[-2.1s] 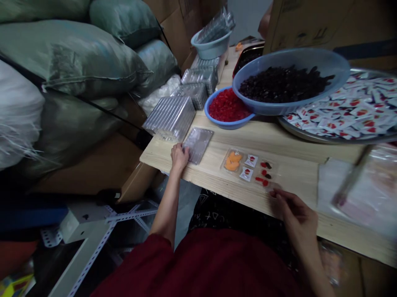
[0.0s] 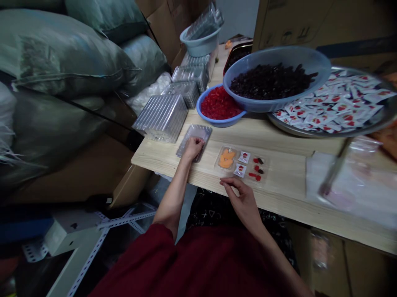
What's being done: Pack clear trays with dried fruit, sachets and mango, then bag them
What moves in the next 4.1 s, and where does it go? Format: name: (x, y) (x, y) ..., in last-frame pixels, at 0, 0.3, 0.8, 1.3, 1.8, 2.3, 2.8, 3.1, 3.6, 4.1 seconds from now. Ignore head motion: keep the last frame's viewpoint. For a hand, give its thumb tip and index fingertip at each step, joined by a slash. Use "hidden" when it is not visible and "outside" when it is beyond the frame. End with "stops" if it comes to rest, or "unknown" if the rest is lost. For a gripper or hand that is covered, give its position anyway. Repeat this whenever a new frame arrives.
clear tray filled with mango, sachets and fruit: (243, 164) (243, 164) (243, 164) (243, 164) (243, 164) (243, 160) (245, 177) (249, 181) (231, 166) (233, 167)
clear plastic lid: (195, 140) (194, 140) (194, 140) (187, 146) (246, 164) (243, 159) (246, 176) (249, 180) (232, 165) (234, 166)
clear plastic bag: (284, 174) (284, 174) (284, 174) (284, 174) (284, 174) (284, 174) (284, 174) (284, 174) (285, 176) (267, 183)
left hand: (203, 142)/(203, 146) (203, 143)/(203, 146) (204, 144)/(203, 144) (187, 144)/(186, 148) (219, 158)/(218, 148) (225, 146)/(226, 140) (227, 168)/(223, 163) (238, 178)/(235, 170) (223, 168)/(221, 165) (224, 168)/(222, 166)
right hand: (226, 184)/(221, 182) (226, 187)/(222, 185) (227, 186)/(223, 184) (221, 177)/(217, 170) (270, 180)/(278, 169) (266, 166)/(271, 157) (273, 180)/(267, 169) (277, 179)/(268, 171) (295, 220)/(291, 198) (291, 200)/(286, 205)

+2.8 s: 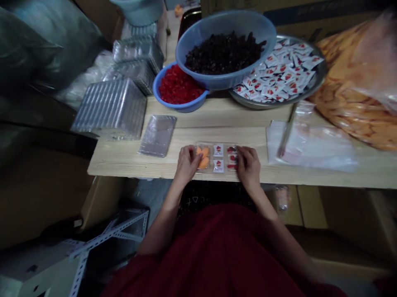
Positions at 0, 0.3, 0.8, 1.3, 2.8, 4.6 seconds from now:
clear tray filled with mango, sachets and fruit: (218, 158) (221, 162) (204, 152) (205, 152) (227, 170) (241, 162)
clear plastic lid: (218, 158) (222, 161) (204, 151) (206, 151) (227, 169) (242, 161)
clear plastic bag: (252, 148) (252, 148) (251, 149) (237, 159) (250, 165) (245, 158)
left hand: (200, 154)/(196, 151) (211, 162)/(208, 155) (195, 156)/(193, 153) (197, 156)/(194, 154) (217, 175)/(210, 169) (214, 167)/(211, 163)
right hand: (242, 155)/(236, 147) (244, 154)/(237, 148) (262, 185)/(258, 168) (258, 169)/(255, 174) (255, 167)/(257, 169) (226, 179)/(223, 182)

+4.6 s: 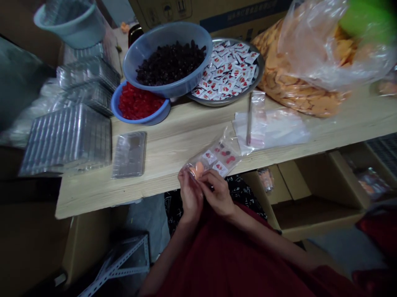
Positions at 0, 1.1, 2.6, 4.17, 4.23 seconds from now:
clear tray filled with mango, sachets and fruit: (214, 160) (215, 158) (226, 142) hidden (314, 183)
clear plastic lid: (214, 159) (215, 157) (226, 140) hidden (314, 183)
clear plastic bag: (218, 155) (217, 155) (229, 142) hidden (314, 183)
left hand: (189, 173)/(188, 169) (202, 182)/(203, 183) (217, 155)/(214, 151) (238, 150)/(235, 142) (234, 150)/(231, 143)
right hand: (202, 181)/(200, 185) (202, 193)/(199, 189) (224, 146)/(221, 141) unknown

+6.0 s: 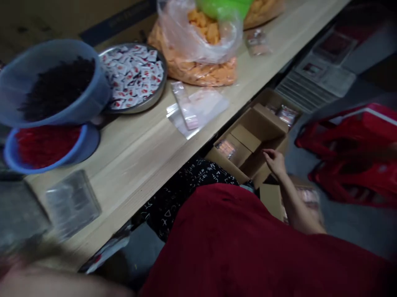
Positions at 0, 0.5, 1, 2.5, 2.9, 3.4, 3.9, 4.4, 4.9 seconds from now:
clear compartment tray: hidden hidden (3, 261) (147, 166) stops
right hand: (263, 152)/(261, 151) (251, 145)/(248, 145) (182, 163)/(176, 157) (154, 152)/(150, 137) (181, 142)/(176, 139) (193, 156)/(190, 155) (193, 153)/(188, 153) (170, 152)/(164, 151) (166, 155)/(160, 154)

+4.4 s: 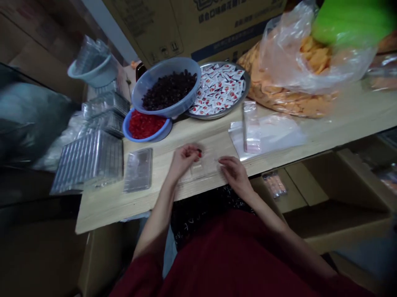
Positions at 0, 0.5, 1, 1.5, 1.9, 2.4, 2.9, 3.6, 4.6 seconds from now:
dark dried fruit piece: (199, 150) (200, 150) (198, 148) (201, 156) (204, 163) (199, 159) stops
left hand: (199, 153)/(198, 150) (194, 151)/(200, 148) (188, 149)/(192, 148) (198, 150)/(201, 150) (177, 141)/(180, 140) (148, 126)/(148, 125) (148, 129)/(146, 129) (204, 167)/(206, 167) (151, 128)/(149, 126)
right hand: (224, 168)/(219, 164) (217, 168)/(213, 163) (215, 164)/(211, 160) (206, 162)/(201, 154) (207, 166)/(205, 155) (208, 141)/(202, 135) (177, 84)/(181, 87) (205, 156)/(207, 157) (206, 168)/(204, 168)

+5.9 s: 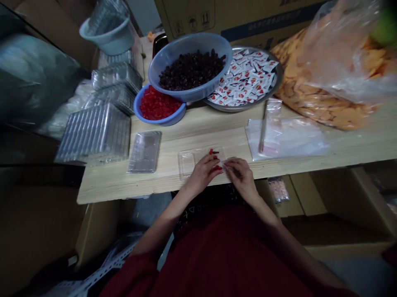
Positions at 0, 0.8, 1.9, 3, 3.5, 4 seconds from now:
white sachet with red print: hidden hidden (213, 110) (200, 153) stops
white sachet with red print: hidden hidden (250, 93) (202, 166) stops
left hand: (222, 170)/(224, 164) (202, 157)/(206, 156) (210, 113)/(209, 110) (193, 153)/(194, 148) (188, 157)/(188, 153) (188, 158)/(189, 153)
right hand: (228, 168)/(224, 165) (239, 96)/(236, 93) (241, 100)/(241, 105) (275, 114)/(269, 109) (338, 55)/(347, 48) unknown

